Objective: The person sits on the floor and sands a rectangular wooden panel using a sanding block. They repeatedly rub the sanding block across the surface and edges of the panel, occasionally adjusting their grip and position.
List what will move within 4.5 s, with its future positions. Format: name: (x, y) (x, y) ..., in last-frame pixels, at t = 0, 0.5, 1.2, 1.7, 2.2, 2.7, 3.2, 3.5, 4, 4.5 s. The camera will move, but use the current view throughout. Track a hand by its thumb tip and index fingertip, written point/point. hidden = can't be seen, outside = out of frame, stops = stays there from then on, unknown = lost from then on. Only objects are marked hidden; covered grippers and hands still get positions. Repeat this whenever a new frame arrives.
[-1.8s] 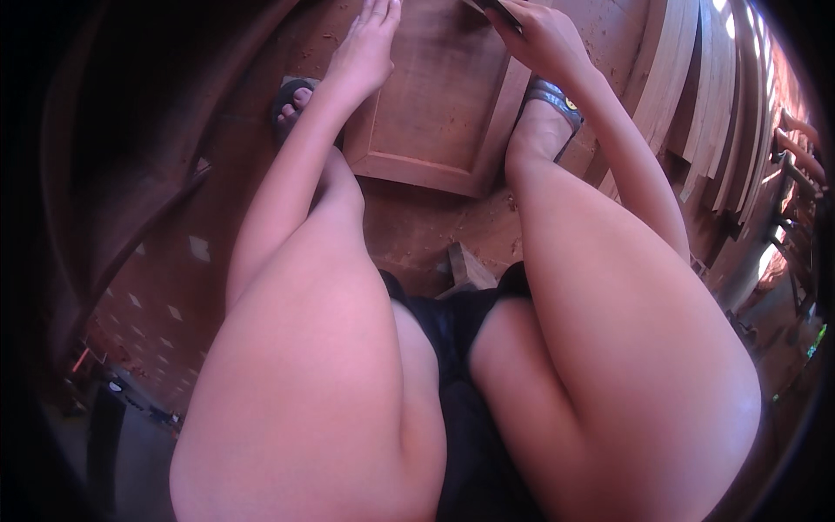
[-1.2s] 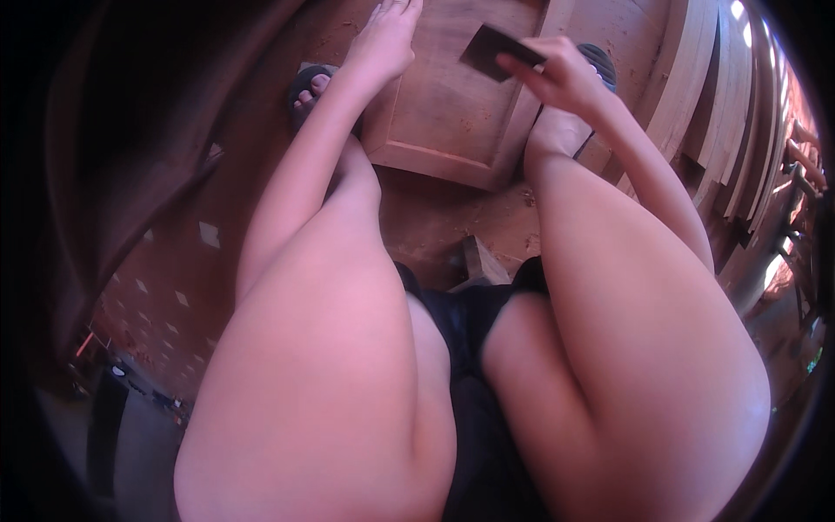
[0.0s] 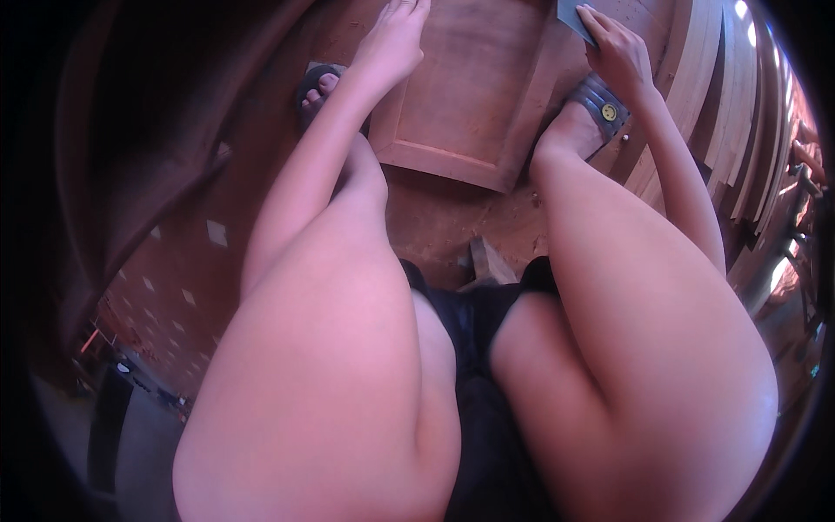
thin dark rectangular sanding scraper: (574, 17) (597, 13) (578, 20) (588, 30) (568, 51) (541, 104) (439, 38) (375, 11) (418, 18) (421, 30)
left hand: (397, 41)/outside (401, 39)/outside (400, 37)/outside (402, 30)/outside (395, 31)/outside (415, 30)/outside (480, 81)/(483, 73) (503, 136)/(506, 135) (485, 126)/(498, 124) outside
right hand: (582, 30)/(573, 7) (596, 28)/(588, 7) (584, 44)/(574, 16) (590, 54)/(578, 24) (579, 66)/(563, 43) (554, 116)/(543, 95) outside outside (441, 11)/(403, 2) outside

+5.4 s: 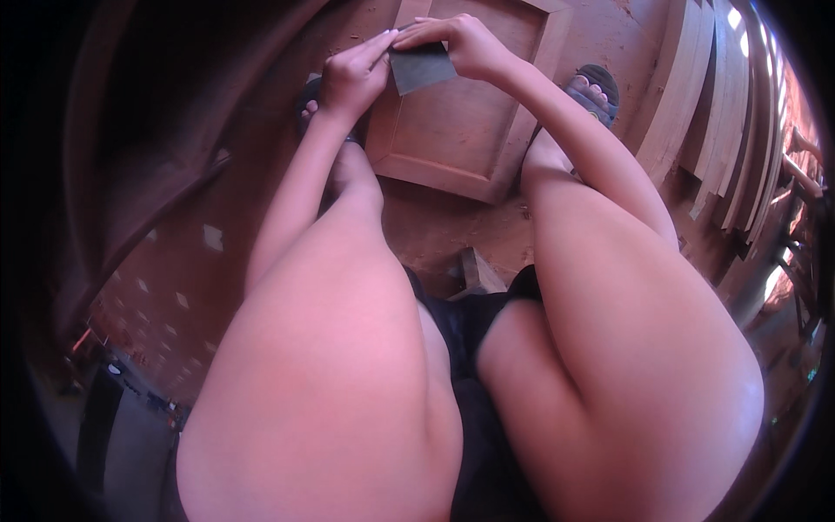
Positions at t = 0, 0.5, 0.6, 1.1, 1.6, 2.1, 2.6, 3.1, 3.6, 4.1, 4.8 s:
thin dark rectangular sanding scraper: (423, 65) (409, 21) (397, 13) (410, 55) (449, 119) (458, 110) (513, 7) (478, 13) (468, 36) (477, 25) (475, 26)
left hand: (385, 51)/(396, 33) (378, 32)/(382, 18) outside (384, 56)/(391, 36) (413, 84)/(410, 82) (403, 85)/(410, 72) (419, 55)/(416, 30) (389, 74)/(368, 44) (394, 81)/(382, 46) (385, 72)/(384, 40) (393, 78)/(393, 45)
right hand: (423, 56)/(393, 47) (404, 25)/(393, 13) (424, 5)/outside (430, 70)/(401, 49) (422, 69)/(432, 70) (437, 88)/(451, 69) outside outside (498, 21)/(497, 11) (517, 12)/(509, 11) (510, 33)/(502, 40)

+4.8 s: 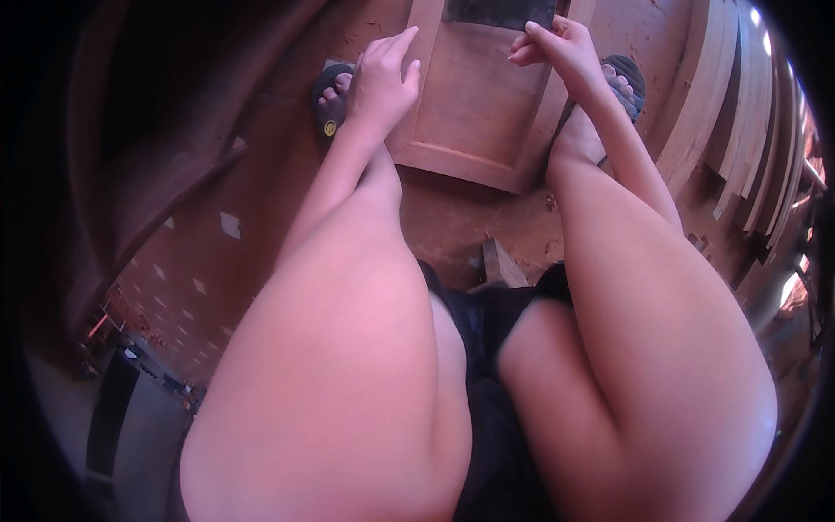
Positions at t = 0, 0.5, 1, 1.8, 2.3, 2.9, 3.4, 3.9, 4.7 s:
thin dark rectangular sanding scraper: (500, 10) (502, 3) (502, 0) (518, 10) (522, 15) (498, 17) (512, 5) (501, 4) outside
left hand: (415, 62)/(414, 28) (417, 64)/(416, 30) (425, 70)/(426, 45) (426, 68)/(427, 48) (415, 80)/(425, 51) (405, 84)/(423, 49) (407, 84)/(426, 46) (411, 81)/(424, 47) (423, 80)/(430, 45)
right hand: (536, 19)/(528, 26) (531, 19)/(523, 28) (534, 14)/(533, 25) (540, 31)/(540, 40) (541, 42)/(546, 55) (524, 39)/(533, 52) (539, 26)/(544, 37) (545, 3)/(543, 12) outside

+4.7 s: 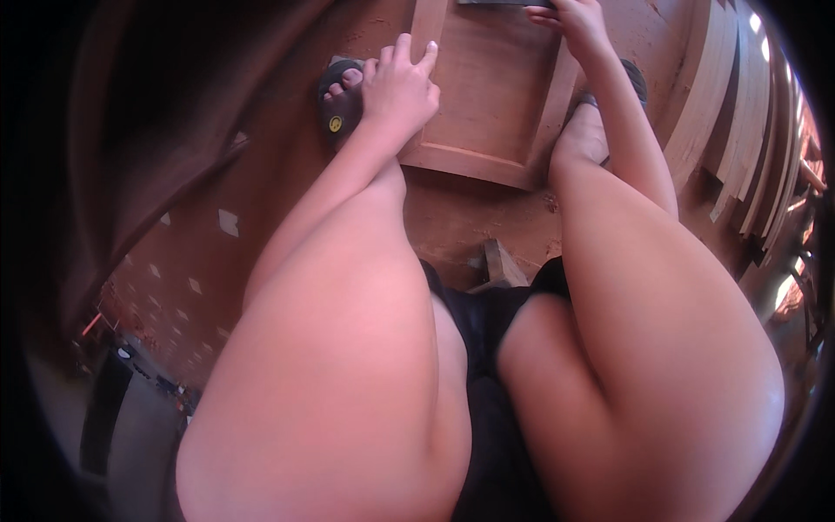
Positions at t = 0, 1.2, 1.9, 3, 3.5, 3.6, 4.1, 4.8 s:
thin dark rectangular sanding scraper: (504, 3) (515, 16) (502, 36) (486, 51) (512, 42) (488, 49) (481, 50) (496, 58)
left hand: (429, 81)/(436, 47) (413, 78)/(428, 50) (408, 76)/(428, 53) (406, 68)/(422, 50) (409, 69)/(425, 51) (408, 70)/(423, 51) (404, 73)/(418, 52) (463, 62)/(487, 29)
right hand: outside (539, 14)/(547, 40) (532, 33)/(536, 49) (517, 69)/(528, 88) (539, 50)/(548, 62) (523, 62)/(537, 74) (527, 67)/(536, 86) (513, 75)/(532, 53)

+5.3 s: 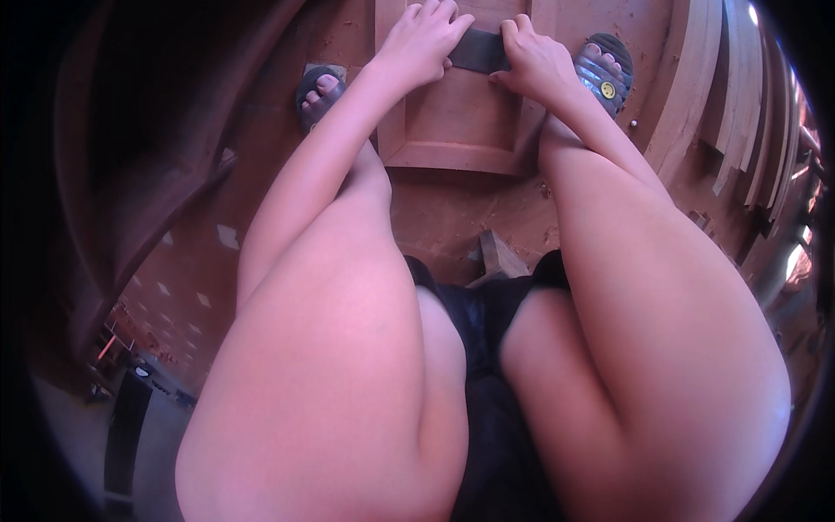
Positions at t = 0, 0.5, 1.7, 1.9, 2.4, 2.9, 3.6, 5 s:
thin dark rectangular sanding scraper: (476, 50) (479, 48) (459, 67) (466, 63) (485, 53) (478, 48) (491, 67) (481, 97)
left hand: (445, 51)/(472, 21) (443, 54)/(457, 26) (405, 48)/(434, 1) (395, 54)/(431, 4) (394, 53)/(427, 3) stops
right hand: (497, 69)/(512, 38) (505, 46)/(515, 41) (487, 47)/(493, 48) (490, 45)/(497, 51) (505, 36)/(511, 41) (505, 28)/(511, 31) (508, 51)/(520, 54) (483, 75)/(500, 77)

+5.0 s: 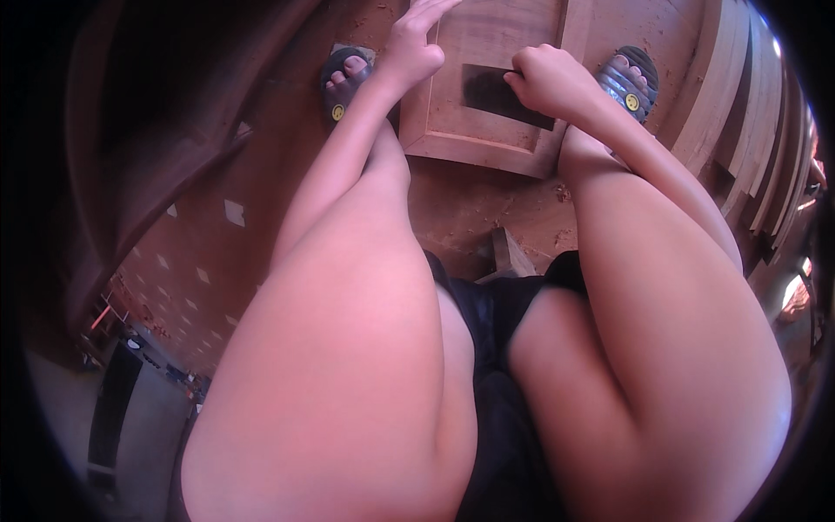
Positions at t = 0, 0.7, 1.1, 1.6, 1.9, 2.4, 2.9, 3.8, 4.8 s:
thin dark rectangular sanding scraper: (506, 95) (526, 3) (533, 6) (550, 14) (542, 50) (534, 53) (524, 27) (538, 83) (545, 92)
left hand: (425, 43)/outside outside outside (537, 3)/outside (525, 56)/(535, 42) (508, 49)/(525, 34) (488, 23)/outside (501, 66)/(522, 59) (516, 73)/(533, 67)
right hand: (510, 73)/(526, 78) outside outside (564, 22)/(556, 14) (558, 86)/(547, 55) (551, 63)/(533, 43) (550, 39)/(529, 17) (556, 103)/(535, 67) (558, 103)/(542, 72)

